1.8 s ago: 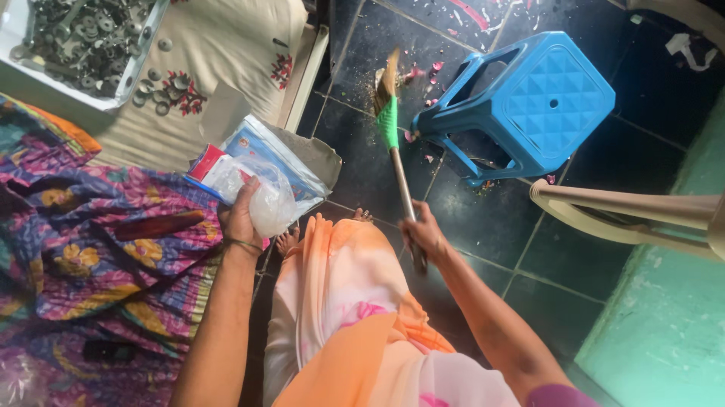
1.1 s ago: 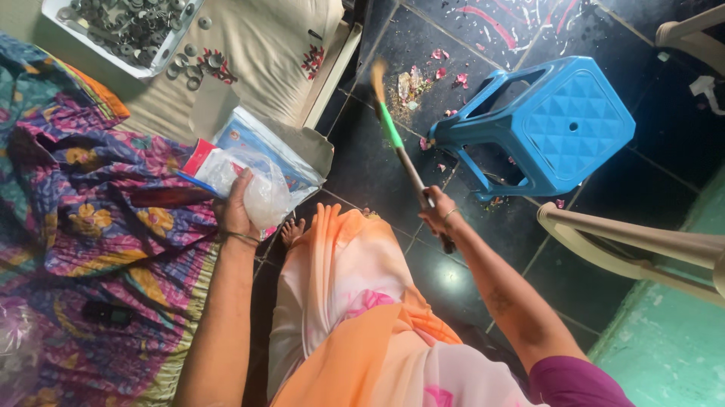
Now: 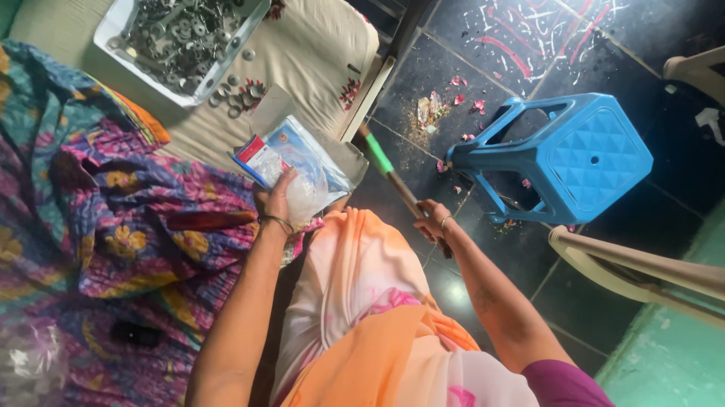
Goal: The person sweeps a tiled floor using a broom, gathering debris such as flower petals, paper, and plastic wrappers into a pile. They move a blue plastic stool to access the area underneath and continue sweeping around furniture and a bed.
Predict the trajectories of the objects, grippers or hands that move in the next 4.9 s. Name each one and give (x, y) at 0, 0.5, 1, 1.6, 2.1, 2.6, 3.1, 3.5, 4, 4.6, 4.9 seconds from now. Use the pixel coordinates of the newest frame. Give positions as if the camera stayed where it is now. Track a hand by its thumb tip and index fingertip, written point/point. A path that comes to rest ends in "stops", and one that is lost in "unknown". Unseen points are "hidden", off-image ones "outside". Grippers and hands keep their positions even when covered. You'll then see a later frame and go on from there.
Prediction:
grass broom with green collar and metal handle: (386, 168) (375, 178) (373, 187) (424, 228) (445, 244) (460, 356) (456, 294) (450, 319) (491, 338) (556, 340) (555, 367)
bundle of plastic wrappers and cardboard packaging: (294, 165) (256, 119) (164, 35) (174, 36) (174, 36) (174, 36) (174, 36) (174, 36) hidden hidden hidden
left hand: (294, 173)/(281, 166) (253, 121)/(221, 123) (141, 43)/(130, 75) (304, 113)/(294, 109) (392, 150)/(382, 138) (458, 184)/(453, 177) (496, 184)/(493, 179) (510, 159)/(507, 158) (545, 203)/(543, 198) (567, 331)/(553, 323) (552, 327)/(539, 323)
right hand: (416, 225)/(416, 203) (411, 232)/(411, 212) (411, 242)/(412, 222) (451, 285)/(455, 264) (449, 307)/(455, 288) (428, 383)/(432, 380) (430, 369)/(438, 355) (420, 333)/(427, 328) (444, 348)/(450, 351) (499, 354)/(511, 359) (519, 362)/(521, 364)

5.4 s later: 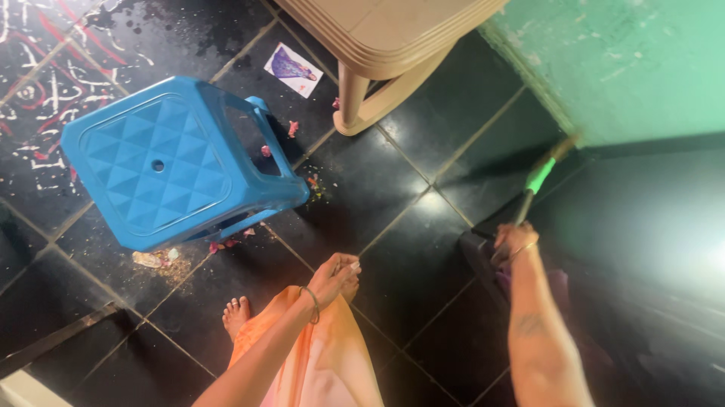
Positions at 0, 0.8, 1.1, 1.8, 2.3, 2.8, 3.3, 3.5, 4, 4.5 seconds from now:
grass broom with green collar and metal handle: (534, 187) (392, 230) (406, 233) (304, 235) (340, 271) (225, 274) (234, 305) (272, 273) (284, 269) (330, 316)
blue plastic stool: (181, 166) (181, 166) (181, 166) (184, 168) (136, 230) outside outside outside outside outside
left hand: (354, 264)/(357, 262) (295, 240)/(296, 236) (144, 230)/(146, 233) (117, 189)/(152, 199) (113, 239)/(146, 254) outside/(10, 347) outside outside outside outside
right hand: (506, 222)/(506, 219) (460, 327)/(450, 286) (415, 323)/(425, 288) (335, 335)/(347, 294) (334, 347)/(358, 315) (254, 392)/(270, 341) (266, 380)/(272, 335) (312, 369)/(321, 324) (351, 347)/(348, 306) (363, 374)/(361, 345)

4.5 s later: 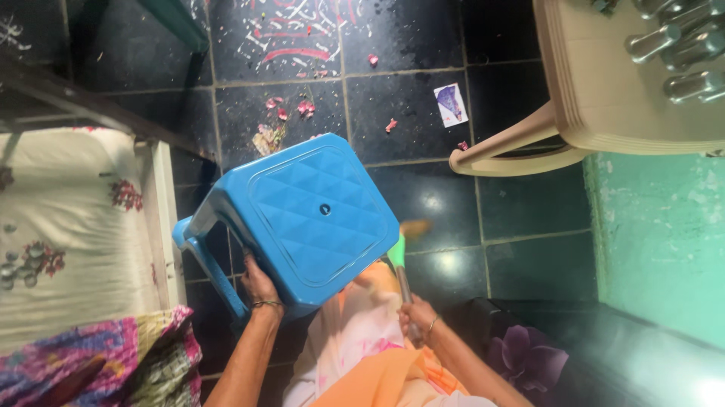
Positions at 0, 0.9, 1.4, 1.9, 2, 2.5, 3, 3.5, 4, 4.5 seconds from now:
grass broom with green collar and metal handle: (399, 261) (385, 209) (377, 271) (348, 324) (362, 371) (316, 284) (304, 360) (251, 365) (225, 277) (303, 325)
blue plastic stool: (294, 224) (309, 298) (304, 380) outside outside outside outside outside outside outside
left hand: (243, 251)/(261, 249) (275, 363)/(278, 352) outside outside outside outside outside outside outside outside
right hand: (400, 311)/(401, 297) (440, 269)/(432, 241) (438, 259)/(422, 254) (423, 310)/(402, 303) (413, 343)/(398, 342) (386, 305)/(374, 289) (364, 338)/(354, 329) (328, 358)/(311, 345) (278, 267)/(273, 260) (384, 333)/(370, 320)

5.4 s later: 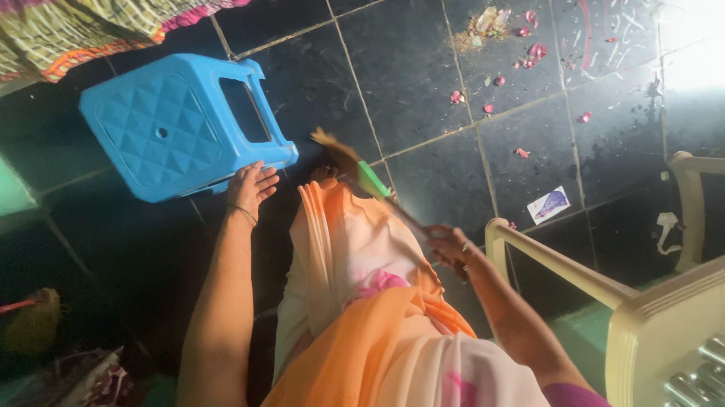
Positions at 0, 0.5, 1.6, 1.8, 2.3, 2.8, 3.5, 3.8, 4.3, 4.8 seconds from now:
grass broom with green collar and metal handle: (383, 192) (458, 185) (456, 98) (488, 68) (474, 87) (528, 34) (545, 37) (500, 139) (495, 48) (369, 181)
pile of pink petals, peels and dust: (488, 27) (488, 27) (488, 27) (488, 27) (488, 27) outside outside outside outside (568, 7)
left hand: (257, 163)/(261, 163) (405, 138)/(409, 135) outside outside outside outside outside outside outside outside
right hand: (425, 244)/(423, 231) (485, 257)/(488, 234) (494, 151)/(493, 139) (512, 128)/(516, 117) (501, 148)/(503, 135) (545, 112)/(550, 90) (507, 106)/(520, 103) (447, 143)/(455, 160) (432, 67)/(444, 83) (338, 145)/(338, 172)

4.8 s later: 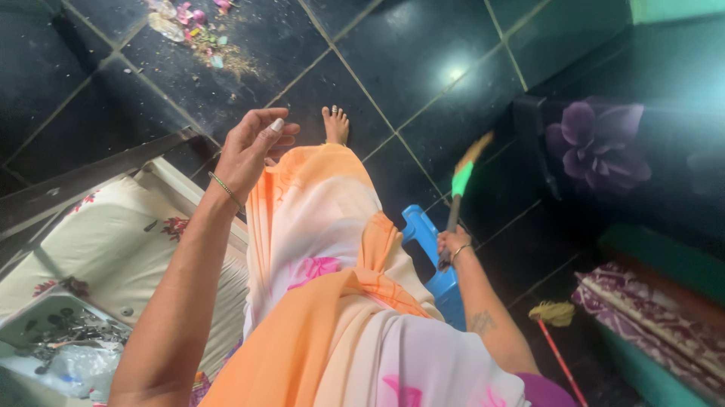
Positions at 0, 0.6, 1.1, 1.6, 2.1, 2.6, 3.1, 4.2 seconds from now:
grass broom with green collar and metal handle: (458, 191) (402, 134) (449, 76) (309, 44) (309, 95) outside outside outside
white card with purple picture on one side: outside outside outside outside outside outside outside (59, 60)
pile of pink petals, peels and dust: (193, 32) (193, 32) (193, 32) (195, 19) (197, 12) stops
left hand: (277, 123)/(284, 114) (339, 101)/(343, 94) (279, 84)/(285, 76) (199, 68)/(196, 49) (99, 81)/(99, 54) (153, 6)/outside outside outside
right hand: (440, 234)/(455, 218) (423, 230)/(431, 202) (436, 118)/(436, 114) (375, 129)/(368, 102) (355, 148)/(354, 124) (437, 49)/(450, 11) outside outside

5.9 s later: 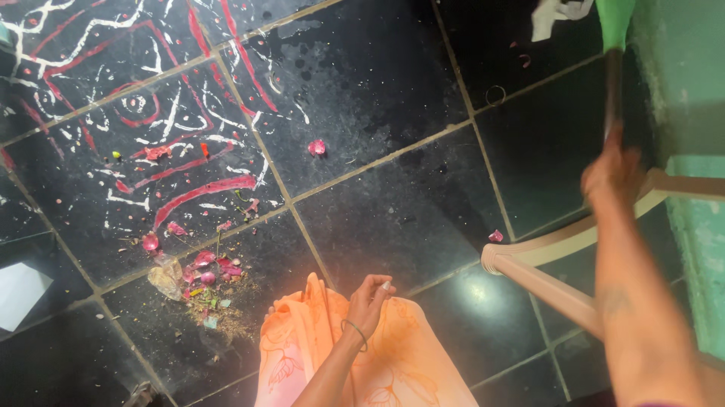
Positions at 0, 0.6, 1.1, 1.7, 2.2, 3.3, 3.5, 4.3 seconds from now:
grass broom with green collar and metal handle: (614, 45) (518, 297) (635, 192) (585, 215) (540, 193) (539, 53) (522, 150) (580, 280)
crumpled white paper strip: (557, 14) (424, 202) (358, 274) stops
left hand: (385, 285)/(388, 280) (367, 307)/(372, 302) (320, 326)/(327, 316) (329, 328)/(334, 320) (319, 322)/(324, 314) (299, 348)/(303, 335) (305, 359)/(311, 345) outside
right hand: (609, 142)/(616, 154) outside (586, 250)/(597, 242) (561, 358)/(588, 324) (536, 308)/(559, 273) (552, 160)/(561, 115) (570, 259)/(554, 214) (530, 352)/(533, 311)

